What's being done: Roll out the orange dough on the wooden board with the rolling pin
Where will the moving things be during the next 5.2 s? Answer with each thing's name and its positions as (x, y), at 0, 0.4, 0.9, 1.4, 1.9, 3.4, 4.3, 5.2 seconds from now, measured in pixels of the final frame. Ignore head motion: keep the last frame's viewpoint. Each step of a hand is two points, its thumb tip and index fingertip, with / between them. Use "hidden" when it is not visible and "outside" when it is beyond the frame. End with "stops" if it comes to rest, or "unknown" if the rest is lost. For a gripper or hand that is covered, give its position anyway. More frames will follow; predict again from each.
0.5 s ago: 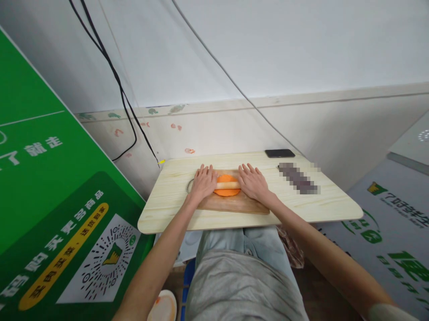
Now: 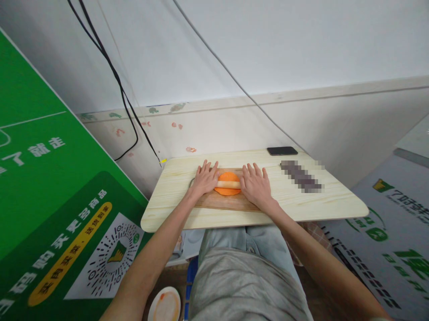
left hand: (218, 173)/(217, 163) (215, 178)/(215, 167) (213, 183)/(214, 172) (214, 171)/(212, 162) (214, 181)/(210, 172) (212, 177)/(212, 170) stops
right hand: (243, 176)/(244, 166) (243, 186)/(246, 172) (241, 192)/(245, 178) (240, 173)/(240, 165) (240, 174)/(239, 167) (243, 180)/(247, 168) (221, 163)/(219, 159) (242, 180)/(245, 166)

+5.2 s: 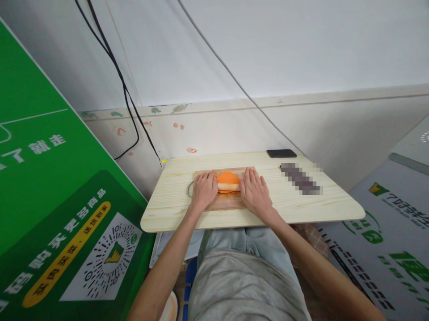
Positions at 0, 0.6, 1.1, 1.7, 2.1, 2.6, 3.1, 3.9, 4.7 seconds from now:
wooden rolling pin: (228, 187) (226, 184) (229, 174) (232, 172) (232, 172) (231, 173) (231, 175) (229, 185) (230, 178)
left hand: (214, 177)/(215, 172) (210, 174)/(211, 169) (206, 171)/(206, 167) (219, 182)/(218, 174) (231, 194)/(228, 176) (227, 199)/(227, 177) (231, 199)/(222, 174) (212, 171)/(212, 164) unknown
right hand: (243, 181)/(246, 167) (237, 172)/(241, 176) (243, 168)/(247, 175) (247, 166)/(249, 174) (246, 166)/(248, 174) (246, 167)/(248, 174) (246, 168)/(248, 175) (239, 175)/(243, 180) (242, 165)/(242, 163)

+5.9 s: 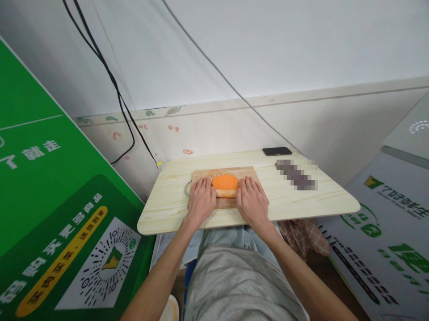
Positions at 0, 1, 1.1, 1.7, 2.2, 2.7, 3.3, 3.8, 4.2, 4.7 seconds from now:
wooden rolling pin: (225, 193) (223, 175) (223, 175) (223, 174) (225, 184) (225, 190) (225, 191) (225, 178) (225, 177) (224, 181)
left hand: (212, 188)/(211, 179) (209, 163)/(207, 160) (209, 160)/(208, 158) (210, 161)/(209, 163) (214, 177)/(213, 170) (214, 187)/(216, 178) (215, 189)/(218, 178) (216, 164)/(214, 161) (211, 163)/(211, 162) (212, 171)/(212, 163)
right hand: (239, 189)/(242, 178) (233, 159)/(233, 160) (233, 156)/(232, 157) (231, 156)/(232, 158) (236, 174)/(237, 169) (237, 184)/(241, 174) (238, 188)/(242, 176) (236, 167)/(238, 156) (236, 166)/(237, 158) (236, 172)/(236, 162)

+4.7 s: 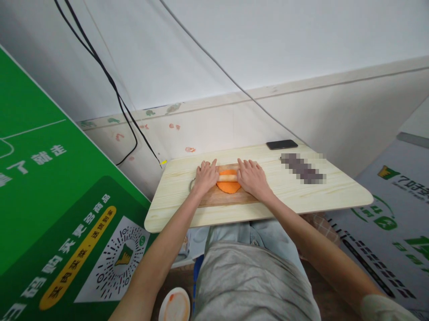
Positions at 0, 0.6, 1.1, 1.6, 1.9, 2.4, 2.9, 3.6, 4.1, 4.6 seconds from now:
wooden rolling pin: (227, 177) (227, 183) (227, 188) (228, 180) (228, 173) (228, 171) (228, 183) (228, 183) (228, 170) (228, 169)
left hand: (215, 168)/(215, 159) (213, 176)/(213, 162) (211, 183)/(211, 169) (215, 173)/(215, 161) (217, 160)/(215, 154) (222, 160)/(219, 161) (225, 176)/(223, 167) (226, 177)/(225, 166) (220, 158)/(218, 154) (220, 156)/(218, 158)
right hand: (240, 168)/(239, 158) (241, 177)/(245, 159) (240, 188)/(241, 171) (239, 173)/(241, 163) (238, 162)/(237, 157) (236, 160)/(236, 156) (240, 176)/(241, 165) (240, 176)/(241, 166) (236, 157)/(237, 157) (236, 155)/(238, 156)

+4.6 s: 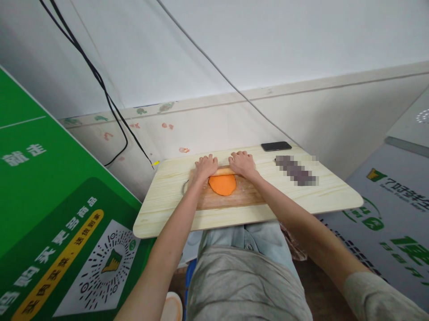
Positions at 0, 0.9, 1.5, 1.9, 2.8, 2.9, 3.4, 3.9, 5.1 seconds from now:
wooden rolling pin: (223, 171) (221, 182) (222, 188) (222, 175) (234, 169) (234, 169) (234, 171) (221, 183) (220, 183)
left hand: (214, 158)/(213, 160) (214, 176)/(212, 167) (215, 183)/(209, 174) (198, 168)/(198, 163) (228, 200)/(226, 177) (229, 202)/(226, 178) (222, 182)/(211, 163) (201, 172)/(201, 164) (205, 174)/(205, 169)
right hand: (231, 157)/(233, 158) (232, 177)/(234, 166) (232, 188)/(232, 176) (240, 180)/(235, 173) (245, 175)/(243, 169) (245, 176)/(243, 169) (245, 175)/(241, 169) (228, 181)/(225, 180) (231, 172)/(231, 163)

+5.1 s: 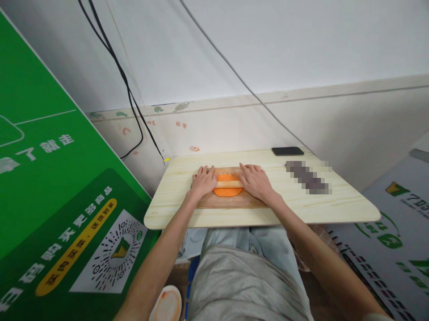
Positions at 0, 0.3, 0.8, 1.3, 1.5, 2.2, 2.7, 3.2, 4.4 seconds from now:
wooden rolling pin: (229, 184) (228, 188) (228, 193) (228, 189) (229, 183) (227, 177) (227, 177) (226, 178) (225, 190)
left hand: (215, 173)/(215, 168) (212, 180)/(212, 172) (211, 186)/(211, 178) (212, 180)/(211, 169) (214, 171)/(211, 161) (215, 162)/(211, 159) (217, 163)/(214, 164) (230, 159)/(225, 163) (232, 178)/(227, 168)
right hand: (241, 174)/(241, 164) (242, 181)/(239, 175) (242, 189)/(241, 179) (242, 181)/(240, 172) (239, 171)/(238, 162) (238, 161)/(239, 163) (237, 164)/(238, 163) (239, 166)/(237, 160) (241, 185)/(242, 173)

